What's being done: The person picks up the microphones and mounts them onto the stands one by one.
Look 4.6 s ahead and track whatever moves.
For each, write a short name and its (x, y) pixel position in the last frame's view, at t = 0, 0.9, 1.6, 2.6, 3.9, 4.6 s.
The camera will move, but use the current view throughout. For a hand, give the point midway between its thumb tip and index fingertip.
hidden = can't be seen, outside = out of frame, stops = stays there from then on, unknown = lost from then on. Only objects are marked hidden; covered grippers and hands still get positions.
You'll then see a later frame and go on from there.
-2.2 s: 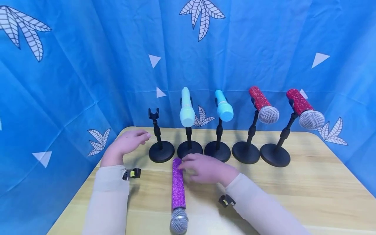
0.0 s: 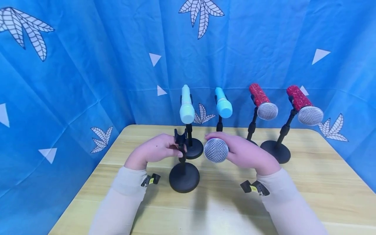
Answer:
purple glitter microphone: (216, 149) (227, 128) (225, 126) (217, 133) (212, 145) (214, 154)
black microphone stand: (183, 163) (209, 172) (211, 174) (211, 175) (211, 176) (210, 182)
left hand: (180, 154) (209, 166) (211, 167) (207, 168) (211, 168) (203, 167)
right hand: (208, 145) (216, 134) (211, 131) (201, 147) stops

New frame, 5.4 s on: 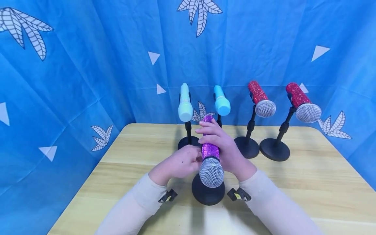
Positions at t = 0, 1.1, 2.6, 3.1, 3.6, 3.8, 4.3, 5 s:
left hand: (199, 165) (204, 162) (206, 163) (207, 163) (207, 164) (209, 164) (209, 159) (208, 160)
right hand: (197, 145) (199, 147) (212, 193) stops

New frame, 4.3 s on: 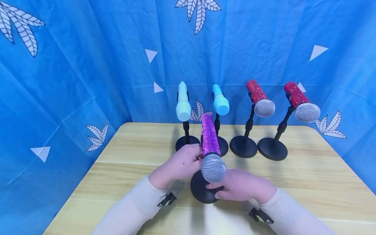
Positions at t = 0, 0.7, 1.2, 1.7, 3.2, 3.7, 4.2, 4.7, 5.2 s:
purple glitter microphone: (211, 147) (210, 148) (212, 147) (213, 146) (211, 147) (211, 146) (212, 142) (213, 134) (213, 134)
black microphone stand: (205, 180) (204, 184) (206, 177) (206, 173) (205, 180) (206, 184) (207, 177) (207, 171) (206, 168)
left hand: (207, 159) (206, 160) (209, 163) (209, 159) (206, 158) (205, 158) (204, 153) (205, 149) (205, 148)
right hand: (209, 193) (210, 192) (210, 192) (210, 192) (209, 186) (203, 161) (203, 166) (200, 165) (201, 164)

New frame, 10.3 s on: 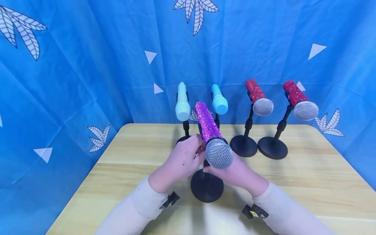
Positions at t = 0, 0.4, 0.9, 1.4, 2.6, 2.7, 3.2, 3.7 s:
purple glitter microphone: (211, 134) (213, 134) (211, 133) (211, 134) (210, 142) (208, 147) (194, 163) hidden
black microphone stand: (206, 165) (206, 166) (206, 172) (206, 170) (205, 182) (204, 188) (192, 204) hidden
left hand: (204, 150) (205, 148) (204, 146) (203, 152) (196, 203) (194, 208) (179, 231) unknown
right hand: (203, 157) (203, 158) (201, 161) (206, 170) (214, 200) (213, 205) (202, 219) unknown

